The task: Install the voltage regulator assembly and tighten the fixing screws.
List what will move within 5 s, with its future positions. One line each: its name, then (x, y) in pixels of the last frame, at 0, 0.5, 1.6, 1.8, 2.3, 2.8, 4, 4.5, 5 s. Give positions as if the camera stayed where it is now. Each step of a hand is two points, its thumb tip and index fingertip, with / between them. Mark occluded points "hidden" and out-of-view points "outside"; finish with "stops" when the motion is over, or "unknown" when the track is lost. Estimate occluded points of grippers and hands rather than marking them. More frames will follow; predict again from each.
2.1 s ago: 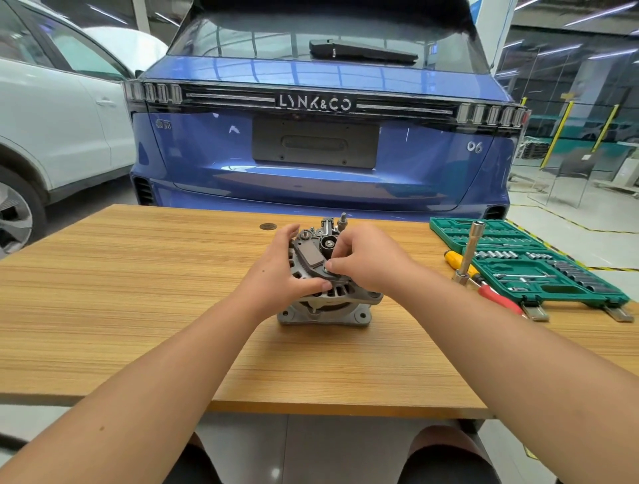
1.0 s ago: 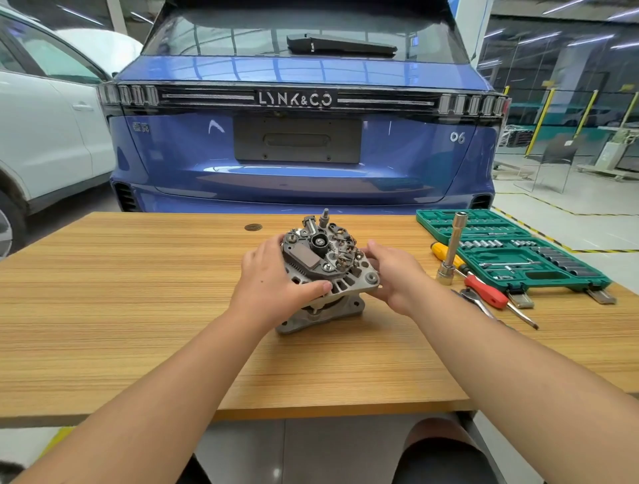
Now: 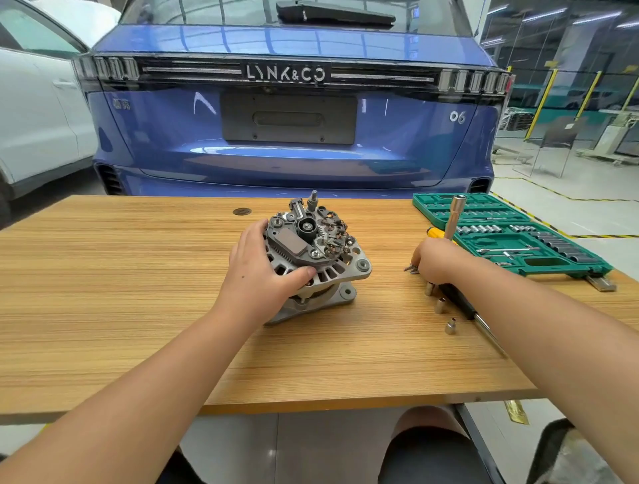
silver car alternator: (313, 259) (313, 259) (314, 259) (314, 260) (313, 262) (302, 258) stops
small silver screw: (414, 272) (415, 276) hidden hidden (353, 196) (313, 184) (280, 205) stops
left hand: (311, 266)/(269, 215) (311, 267)/(272, 216) (311, 265)/(274, 216) (312, 264)/(268, 211) (308, 263)/(269, 208) (292, 273)/(275, 205) (299, 278)/(291, 212) (300, 274)/(290, 209) (301, 277)/(282, 213)
right hand: (431, 264)/(420, 264) (418, 262)/(424, 265) (417, 266)/(422, 267) (416, 264)/(416, 264) (352, 191)/(353, 187) (319, 182)/(316, 181) (287, 201)/(277, 208) (285, 202)/(275, 209) (290, 205)/(282, 211)

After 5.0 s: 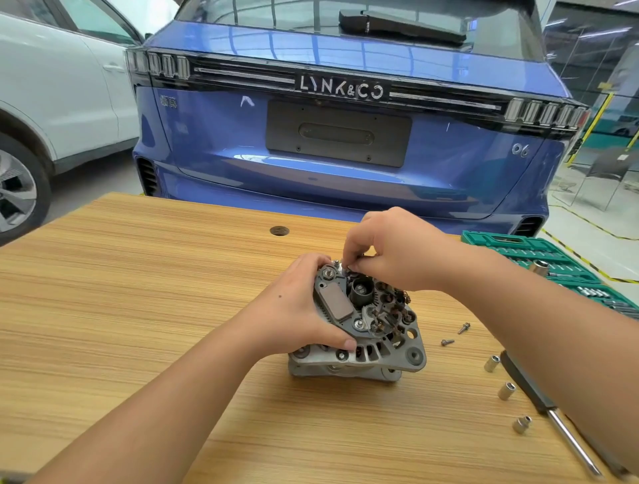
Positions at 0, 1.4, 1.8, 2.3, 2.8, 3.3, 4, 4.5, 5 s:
small silver screw: (345, 269) (369, 254) (370, 258) (365, 269) (365, 275) (363, 248) (343, 267) (344, 269) hidden
left hand: (358, 350)/(338, 263) (358, 353)/(343, 262) (356, 355)/(343, 266) (352, 354)/(342, 265) (354, 353)/(341, 263) (355, 352)/(347, 257) (354, 350)/(342, 263) (350, 350)/(344, 259) (352, 345)/(338, 250)
right hand: (352, 261)/(342, 267) (377, 249)/(371, 247) (377, 255)/(378, 254) (373, 261)/(362, 265) (366, 269)/(363, 268) (370, 242)/(364, 240) (350, 260)/(340, 264) (350, 261)/(354, 266) (348, 249)/(338, 251)

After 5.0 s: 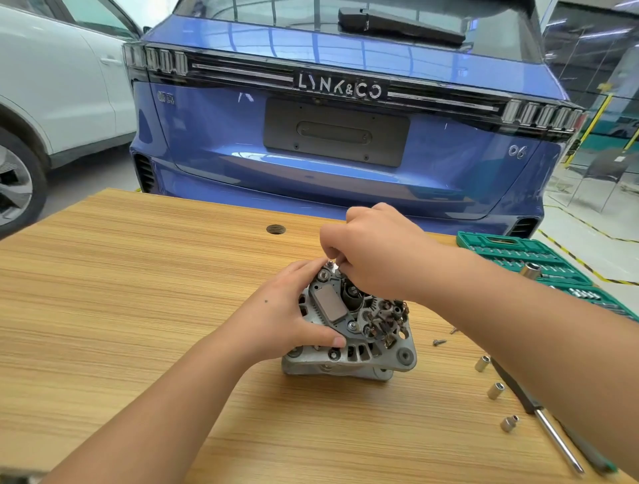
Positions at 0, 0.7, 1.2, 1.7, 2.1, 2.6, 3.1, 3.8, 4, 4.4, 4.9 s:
small silver screw: hidden hidden hidden (409, 239) (411, 252) (384, 255) (371, 252) (371, 253) (373, 253) (374, 254) (364, 254)
left hand: (344, 345)/(333, 250) (344, 345)/(335, 258) (347, 347)/(343, 263) unknown
right hand: (342, 250)/(331, 252) (347, 254)/(345, 250) (339, 258)/(333, 258) (416, 235)/(430, 225) (417, 253)/(426, 240) (389, 259)/(401, 247) (376, 253)/(386, 244) (376, 251)/(388, 242) (377, 253)/(390, 245) (379, 252)/(392, 247) (369, 251)/(380, 242)

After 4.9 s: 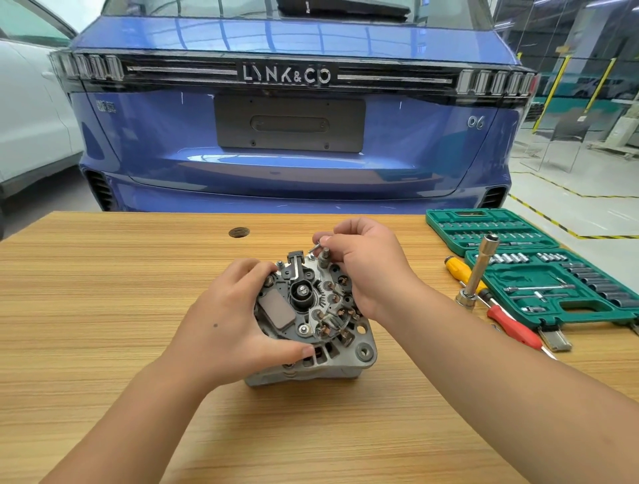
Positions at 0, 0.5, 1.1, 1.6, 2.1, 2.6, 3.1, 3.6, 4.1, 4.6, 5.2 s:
small silver screw: (316, 248) (301, 258) (302, 274) (302, 273) (305, 274) (305, 274) (302, 275) (305, 273) stops
left hand: (313, 357)/(286, 269) (309, 355)/(288, 265) (310, 354)/(287, 262) (311, 356)/(298, 275) (310, 357)/(300, 277) (312, 359)/(301, 279) (310, 356)/(298, 279) (311, 355)/(297, 279) (309, 355)/(297, 278) (311, 352)/(298, 276) (311, 351)/(295, 273)
right hand: (320, 245)/(330, 234) (313, 247)/(306, 249) (311, 260)/(302, 252) (313, 258)/(300, 248) (314, 263)/(313, 250) (316, 258)/(316, 249) (312, 259)/(314, 248) (306, 271)/(314, 252) (306, 272)/(313, 260) (306, 270)/(307, 261) (302, 264)/(311, 262)

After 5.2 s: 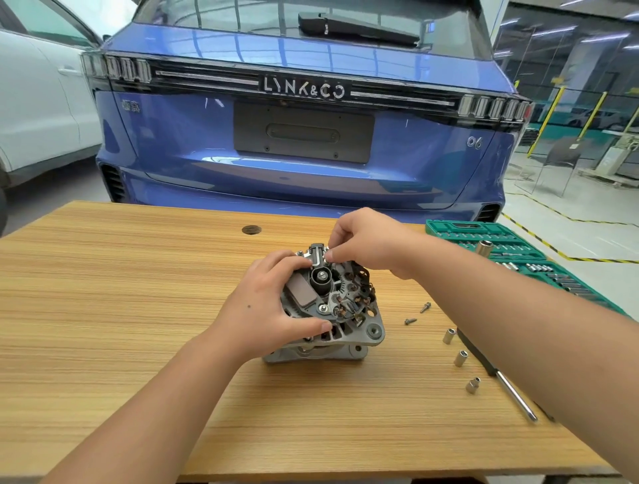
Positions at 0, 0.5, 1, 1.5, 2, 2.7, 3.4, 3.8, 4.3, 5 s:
silver car alternator: (323, 303) (326, 305) (329, 307) (328, 307) (327, 308) (323, 315) (320, 316) (320, 317) (312, 319) (319, 319)
small silver screw: (409, 321) (409, 321) (409, 321) (400, 324) (393, 278) (287, 272) (280, 276) hidden hidden hidden
left hand: (329, 327)/(314, 262) (335, 325)/(314, 262) (338, 325)/(313, 258) (337, 329)/(290, 241) (338, 327)/(291, 246) (333, 325)/(297, 253) (332, 324)/(301, 258) stops
right hand: (321, 255)/(329, 253) (388, 206)/(385, 219) (422, 279)/(405, 276) (419, 316)/(414, 321) (392, 269)/(393, 269) (296, 257)/(292, 264) (290, 262)/(280, 267) (285, 267)/(281, 267) (295, 269)/(296, 265) (287, 267)/(288, 270)

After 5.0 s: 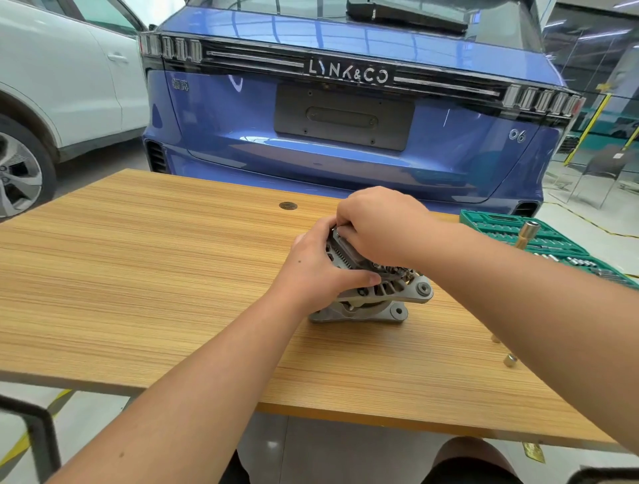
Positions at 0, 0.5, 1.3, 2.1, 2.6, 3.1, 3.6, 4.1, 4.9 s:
small silver screw: hidden (340, 231) (351, 223) (351, 223) (351, 223) hidden hidden hidden hidden
small silver screw: (464, 288) (464, 288) (464, 288) (447, 267) (434, 251) (421, 217) (415, 220) (403, 229) (401, 231)
left hand: (382, 277)/(356, 219) (385, 281)/(353, 213) (389, 282)/(350, 211) (377, 282)/(346, 209) (364, 266)/(342, 207) (417, 246)/(390, 200) (395, 236)/(377, 204) stops
right hand: (339, 224)/(339, 228) (341, 223)/(341, 231) (441, 198)/(438, 213) (459, 285)/(461, 287) (436, 243)/(431, 242) (426, 214)/(422, 206) (420, 219)/(417, 210) (403, 229)/(404, 220) (399, 234)/(398, 230)

